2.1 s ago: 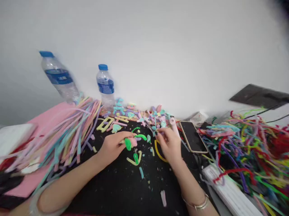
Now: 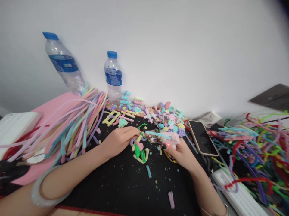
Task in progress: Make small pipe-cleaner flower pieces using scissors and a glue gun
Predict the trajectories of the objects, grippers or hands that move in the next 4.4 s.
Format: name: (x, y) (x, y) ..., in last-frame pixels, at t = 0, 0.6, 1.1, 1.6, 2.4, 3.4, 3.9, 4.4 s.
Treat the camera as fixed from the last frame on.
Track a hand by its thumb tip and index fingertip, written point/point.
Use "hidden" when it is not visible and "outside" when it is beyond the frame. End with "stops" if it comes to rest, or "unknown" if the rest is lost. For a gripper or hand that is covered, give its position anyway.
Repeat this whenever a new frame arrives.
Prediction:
pink hot glue gun: (165, 139) (165, 139) (165, 140) (181, 129) (185, 129) stops
pipe-cleaner flower with yellow stem and green leaves: (139, 143) (139, 143) (139, 143) (140, 141) (141, 148) (142, 152) (142, 150) (142, 148)
light blue pipe-cleaner bud: (157, 135) (157, 135) (157, 135) (157, 135) (157, 132) (155, 139) (150, 143) (149, 141)
left hand: (135, 135)/(140, 137) (134, 135)/(140, 137) (134, 135)/(140, 137) (135, 135)/(140, 136) (138, 140)/(143, 141) (139, 144)/(142, 148) (139, 143)/(143, 145) unknown
right hand: (164, 144)/(161, 143) (164, 144)/(161, 143) (163, 146)/(166, 150) (176, 134)/(176, 134) (160, 134)/(157, 127) (159, 143)/(158, 142) (154, 148)/(152, 143) (155, 145)/(152, 142)

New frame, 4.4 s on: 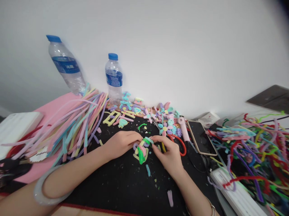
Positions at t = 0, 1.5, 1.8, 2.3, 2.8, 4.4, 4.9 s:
pipe-cleaner flower with yellow stem and green leaves: (142, 148) (143, 148) (143, 149) (143, 148) (144, 143) (146, 148) (148, 140)
light blue pipe-cleaner bud: (148, 140) (148, 142) (148, 142) (148, 141) (148, 139) (151, 147) (151, 137)
right hand: (155, 144)/(152, 141) (155, 147)/(152, 152) (156, 147)/(153, 151) (155, 148)/(152, 153) (154, 146)/(151, 143) (154, 143)/(154, 149) unknown

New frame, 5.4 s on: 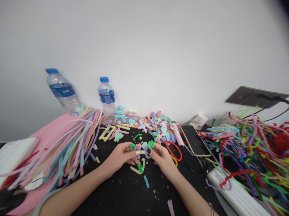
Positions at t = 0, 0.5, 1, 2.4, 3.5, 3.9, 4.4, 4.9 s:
pipe-cleaner flower with yellow stem and green leaves: (141, 149) (137, 141) (135, 139) (128, 140) stops
light blue pipe-cleaner bud: (145, 146) (139, 137) (137, 135) (130, 137) (130, 137) (130, 137) (133, 139) (132, 139)
left hand: (141, 151)/(138, 152) (135, 142)/(130, 147) (133, 140)/(129, 143) (137, 160)/(140, 153) (97, 118)/(96, 127) (114, 146)/(120, 140) (120, 155)/(115, 158) (109, 135)/(107, 141)

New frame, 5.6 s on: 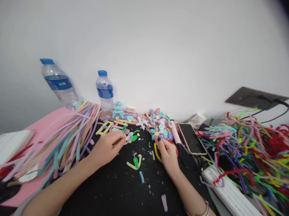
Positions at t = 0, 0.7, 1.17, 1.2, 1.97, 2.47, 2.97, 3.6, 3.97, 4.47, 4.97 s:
dark green pipe cleaner: hidden hidden hidden hidden hidden (227, 163) (193, 153) (139, 144) (131, 143) (134, 136) (143, 150)
left hand: (126, 138)/(122, 145) (128, 142)/(131, 146) (129, 143)/(132, 146) (129, 143)/(132, 146) (216, 160)/(231, 154) (215, 148)/(219, 151) (197, 135)/(203, 132) (139, 128)/(136, 127) (127, 125)/(130, 127) (132, 133)/(135, 133) (141, 147)/(143, 152)
right hand: (160, 140)/(164, 151) (179, 142)/(176, 142) unknown

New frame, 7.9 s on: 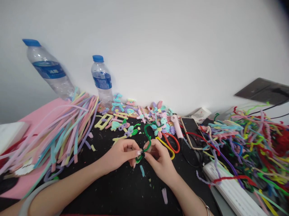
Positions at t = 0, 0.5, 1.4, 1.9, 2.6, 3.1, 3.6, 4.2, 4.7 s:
left hand: (144, 152)/(138, 155) (143, 150)/(143, 154) (140, 150)/(145, 149) (141, 151)/(144, 151) (142, 152)/(142, 154) (142, 153)/(143, 155) (142, 152)/(142, 155) (141, 152)/(139, 156) (141, 162)/(139, 165)
right hand: (144, 152)/(145, 151) (146, 150)/(148, 155) (146, 148)/(146, 150) (145, 148)/(145, 154) (145, 148)/(146, 150) (145, 147)/(147, 152) (146, 146)/(149, 152) (145, 156)/(140, 152) (140, 165)/(141, 163)

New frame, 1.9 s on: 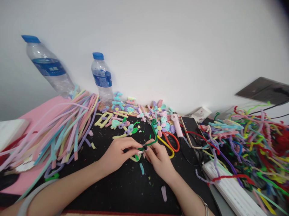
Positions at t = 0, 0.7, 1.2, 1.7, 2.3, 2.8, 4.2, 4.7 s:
dark green pipe cleaner: (153, 142) (152, 142) (152, 141) (153, 142) (147, 144) (147, 143) (145, 139) (145, 144)
left hand: (141, 150)/(144, 150) (142, 150)/(142, 153) (141, 151)/(143, 153) (142, 150)/(142, 153) (141, 150)/(139, 154) (140, 160)/(138, 162) (139, 152)/(136, 159) (139, 151)/(136, 155)
right hand: (145, 146)/(145, 152) (145, 146)/(145, 149) (145, 145)/(147, 150) (146, 144)/(149, 150) (145, 154)/(140, 150) (140, 163)/(141, 161) (145, 152)/(141, 155) (146, 154)/(140, 152)

